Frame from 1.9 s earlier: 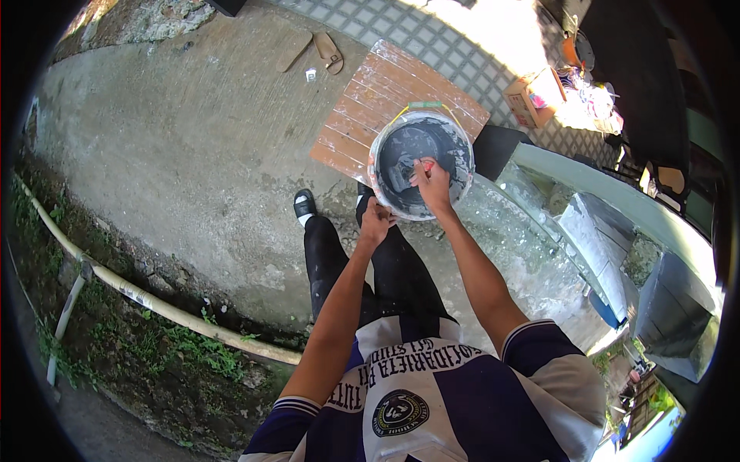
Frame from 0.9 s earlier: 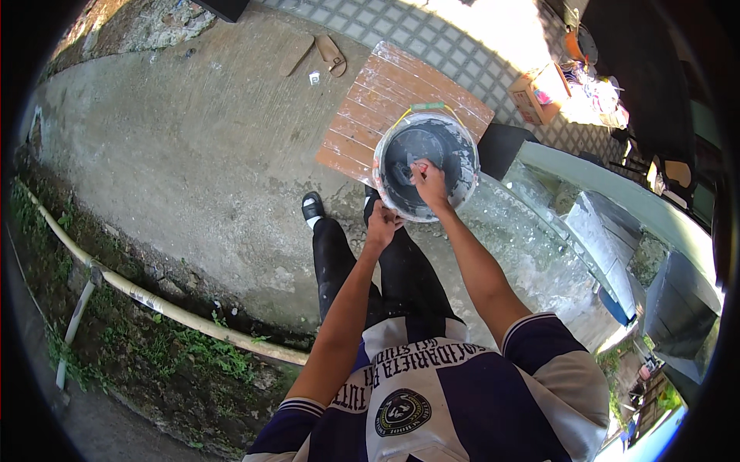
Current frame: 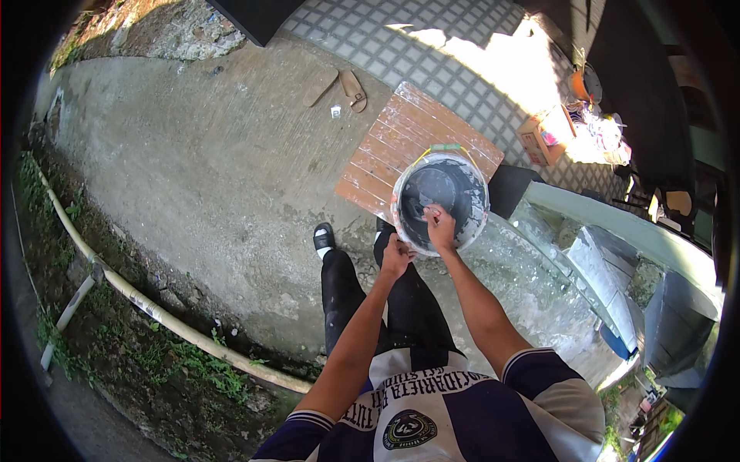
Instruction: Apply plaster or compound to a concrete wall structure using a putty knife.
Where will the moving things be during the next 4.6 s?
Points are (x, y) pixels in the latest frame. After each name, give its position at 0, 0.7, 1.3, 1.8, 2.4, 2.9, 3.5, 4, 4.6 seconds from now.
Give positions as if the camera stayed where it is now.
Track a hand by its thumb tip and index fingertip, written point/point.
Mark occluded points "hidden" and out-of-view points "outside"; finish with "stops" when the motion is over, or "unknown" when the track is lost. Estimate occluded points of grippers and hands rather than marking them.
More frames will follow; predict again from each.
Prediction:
paint brush with red-tipped handle: (424, 215) (440, 218) (424, 208) (461, 205) (489, 258) (474, 320) (465, 349) (478, 336) (522, 301)
left hand: (408, 246)/(404, 242) (370, 257)/(365, 252) (327, 275)/(324, 272) (321, 272)/(319, 267) (301, 267)/(302, 262) (285, 261)/(284, 257) (294, 264)/(295, 259) (285, 272)/(284, 266) (302, 330)/(298, 324)
right hand: (426, 210)/(426, 209) (442, 220)/(444, 215) (425, 211)/(429, 207) (480, 231)/(474, 222) (499, 292)/(492, 277) (445, 348)/(459, 324) (435, 360)/(449, 345) (468, 339)/(463, 335) (514, 313)/(502, 315)

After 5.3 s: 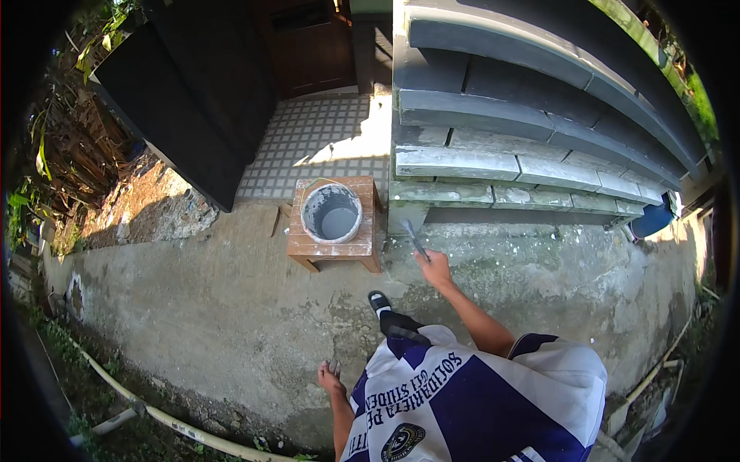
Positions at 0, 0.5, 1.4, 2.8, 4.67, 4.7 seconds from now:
paint brush with red-tipped handle: (415, 240) (453, 235) (433, 143) (457, 143) (436, 153) (437, 152)
left hand: (325, 364)/(325, 362) (350, 395)/(349, 392) (410, 377)/(401, 372) (399, 369)/(395, 366) (403, 370)/(401, 368) (403, 371)/(400, 369)
right hand: (418, 255)/(424, 263) (454, 238)/(453, 246) (435, 152)/(440, 150) (452, 153)/(457, 153) (441, 159)/(438, 147) (441, 159)/(439, 147)

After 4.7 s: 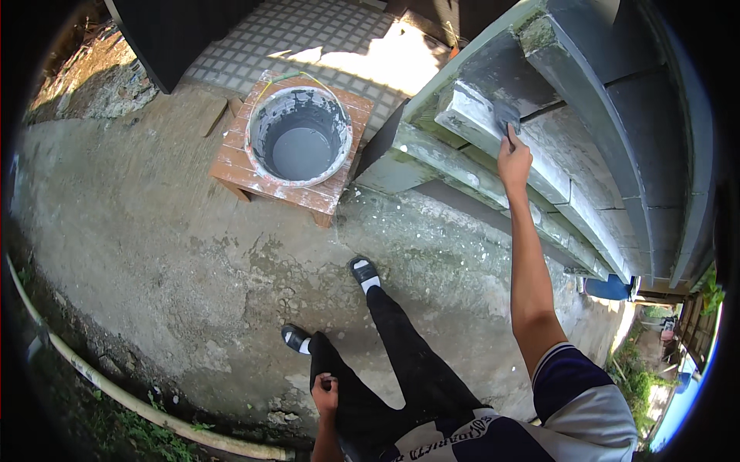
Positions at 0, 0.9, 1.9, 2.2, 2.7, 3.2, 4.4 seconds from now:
paint brush with red-tipped handle: (509, 126) (525, 129) (532, 141) (500, 116) (499, 114) (542, 148) (507, 89)
left hand: (332, 380)/(329, 377) (330, 378)/(326, 375) (332, 378)/(328, 374) (329, 376)/(325, 372) (330, 375)/(326, 372) (332, 376)/(328, 372) (313, 373)/(310, 370)
right hand: (510, 139)/(515, 122) (521, 134)/(524, 129) (533, 147)/(535, 144) (502, 127)/(505, 126) (495, 118)/(500, 117) (532, 149)/(533, 153) (514, 99)/(496, 116)

